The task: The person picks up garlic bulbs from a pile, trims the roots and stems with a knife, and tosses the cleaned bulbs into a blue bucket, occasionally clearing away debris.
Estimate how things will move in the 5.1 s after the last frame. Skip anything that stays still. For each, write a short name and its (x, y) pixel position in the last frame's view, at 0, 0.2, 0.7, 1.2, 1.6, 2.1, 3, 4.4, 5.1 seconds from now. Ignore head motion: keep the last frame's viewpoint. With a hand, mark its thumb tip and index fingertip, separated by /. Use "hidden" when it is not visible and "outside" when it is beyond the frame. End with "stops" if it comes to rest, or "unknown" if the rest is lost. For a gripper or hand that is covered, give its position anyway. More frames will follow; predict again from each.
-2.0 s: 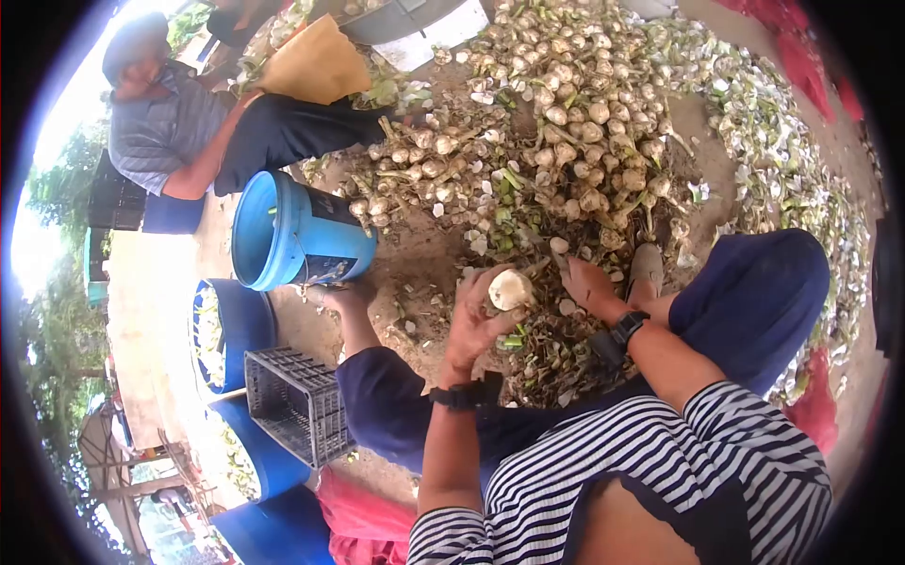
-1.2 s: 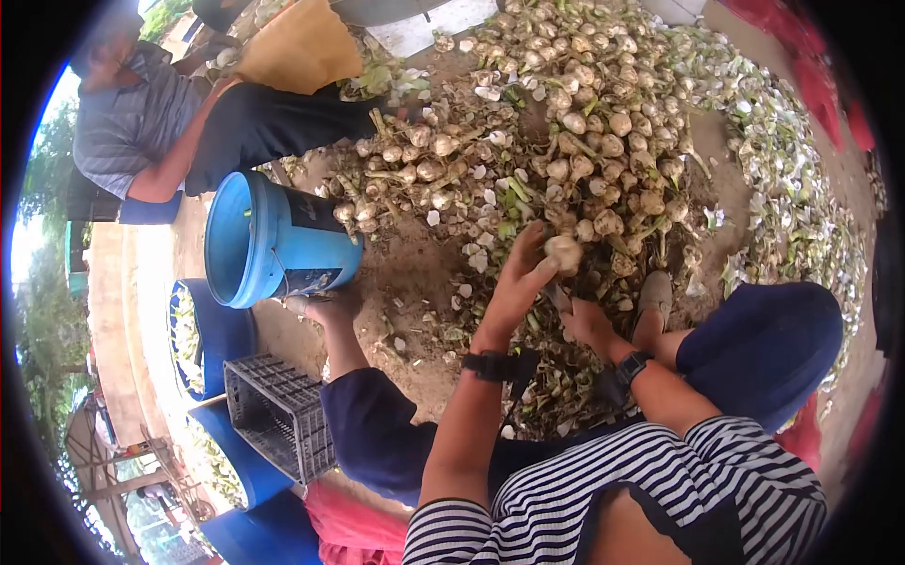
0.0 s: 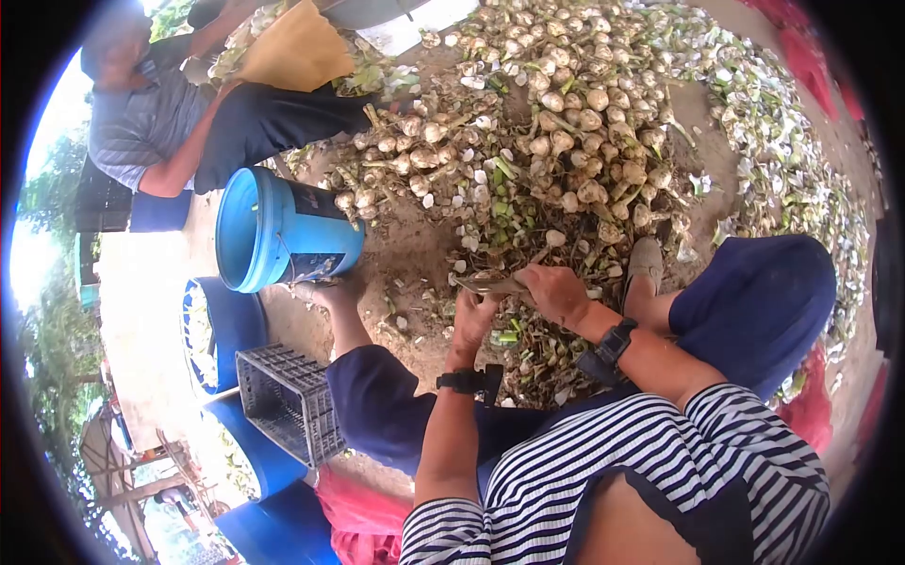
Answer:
knife: (506, 285) (558, 264) (505, 254) (533, 251) (537, 247) (501, 237) (511, 245) (541, 243) (503, 245)
garlic bulb: (477, 288) (514, 307) (473, 297) hidden hidden hidden hidden hidden hidden
garlic bulb: hidden hidden hidden hidden (422, 183) (474, 245) (461, 297) hidden hidden
left hand: (500, 288)/(499, 282) (524, 324)/(501, 286) (473, 291)/(473, 277) (464, 188)/(456, 190) (438, 179)/(419, 191) (485, 250)/(473, 235) (474, 304)/(456, 280) (430, 180)/(426, 174) (479, 260)/(471, 246)
right hand: (523, 291)/(522, 278) (556, 276)/(559, 269) (514, 266)/(518, 258) (544, 274)/(549, 273) (543, 266)/(548, 267) (520, 257)/(525, 249) (531, 272)/(533, 265) (544, 263)/(552, 263) (522, 265)/(528, 257)

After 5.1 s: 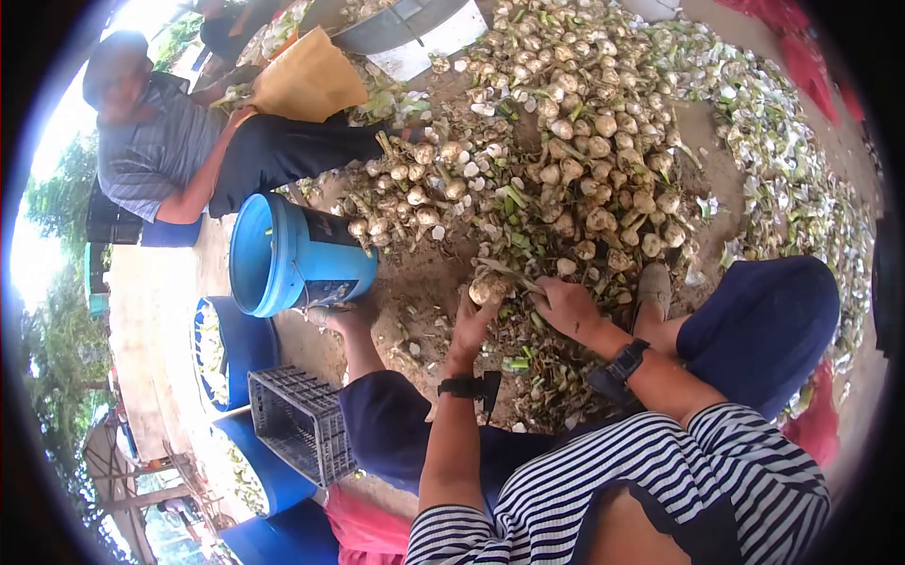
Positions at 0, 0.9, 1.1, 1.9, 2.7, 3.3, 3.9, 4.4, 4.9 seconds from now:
knife: (515, 277) (543, 293) (504, 285) (537, 289) (532, 261) (526, 270) (519, 281) (540, 273) (553, 270)
garlic bulb: (486, 290) (487, 344) (463, 344) (333, 99) hidden hidden hidden hidden hidden
garlic bulb: hidden hidden hidden hidden (479, 252) (525, 339) (481, 325) outside hidden
garlic bulb: (454, 188) (454, 188) (454, 188) (454, 188) (454, 188) (454, 188) (454, 188) (454, 188) (474, 211)
left hand: (492, 292)/(484, 277) (507, 362)/(484, 322) (459, 350)/(460, 330) (322, 128)/(334, 117) (484, 249)/(475, 243) (532, 350)/(517, 312) (472, 323)/(484, 317) (414, 95)/(393, 79) (484, 221)/(473, 209)
right hand: (533, 297)/(539, 288) (547, 308)/(548, 297) (526, 310)/(533, 301) (550, 312)/(557, 318) (544, 287)/(552, 288) (571, 297)/(576, 292) (537, 297)/(539, 291) (550, 297)/(558, 308) (558, 290)/(565, 290)

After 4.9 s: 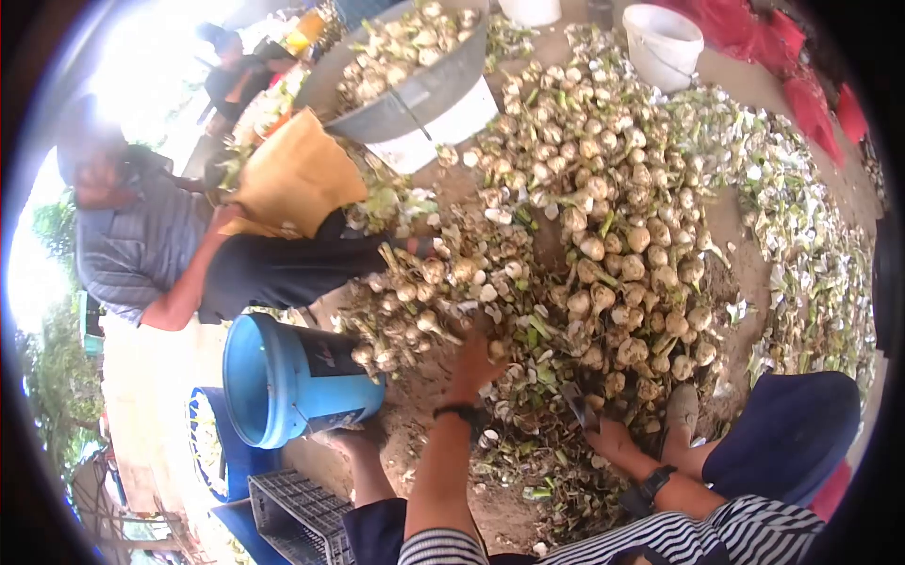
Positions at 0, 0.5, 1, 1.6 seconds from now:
knife: (580, 407) (549, 465) (602, 421) (581, 424)
garlic bulb: (495, 349) (522, 468) (558, 555) (510, 497)
left hand: (506, 361)/(493, 344) (534, 466)/(532, 451) (573, 563)/(565, 526) (516, 492)/(516, 469)
right hand: (586, 430)/(592, 425) (566, 475)/(568, 464) (606, 441)/(607, 432) (592, 449)/(591, 444)

